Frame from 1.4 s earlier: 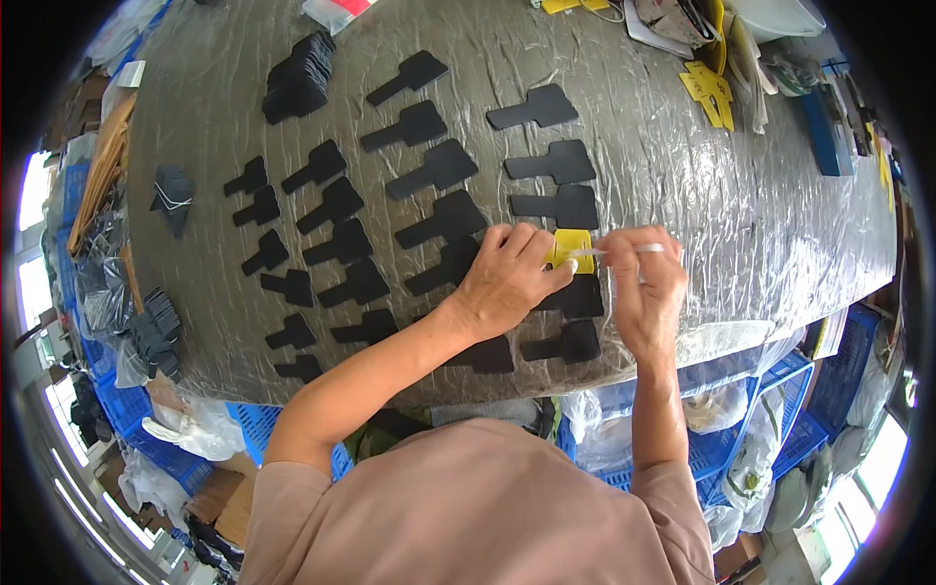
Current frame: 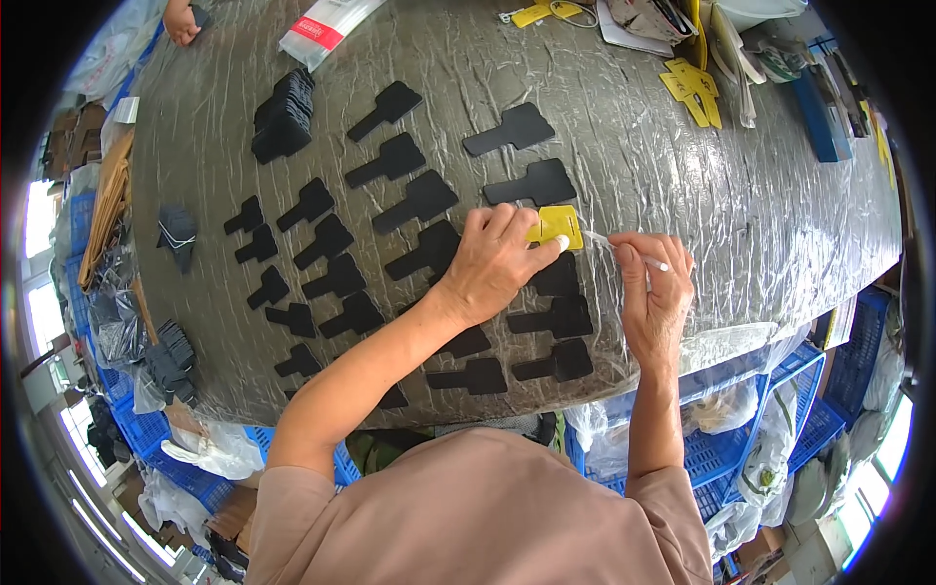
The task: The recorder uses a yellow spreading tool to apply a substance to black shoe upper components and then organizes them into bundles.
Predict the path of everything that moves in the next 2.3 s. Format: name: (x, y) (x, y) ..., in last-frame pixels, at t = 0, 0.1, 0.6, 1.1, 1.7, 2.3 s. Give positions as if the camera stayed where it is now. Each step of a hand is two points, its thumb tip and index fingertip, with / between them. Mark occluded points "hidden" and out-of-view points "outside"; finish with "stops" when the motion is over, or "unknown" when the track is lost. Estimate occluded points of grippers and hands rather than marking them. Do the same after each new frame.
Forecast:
yellow template card: (557, 227) (559, 226) (559, 226) (557, 227) (558, 213) (552, 186)
white marking pen: (629, 252) (623, 246) (610, 242) (584, 238) (641, 217) (641, 209)
left hand: (532, 253)/(557, 243) (536, 256)/(553, 246) (538, 255)/(553, 244) (536, 254)/(559, 240) (529, 242)/(560, 230) (517, 214)/(560, 200)
right hand: (622, 246)/(616, 241) (619, 243)/(611, 235) (605, 239)/(602, 231) (578, 234)/(575, 231) (640, 210)/(626, 211) (640, 200)/(631, 201)

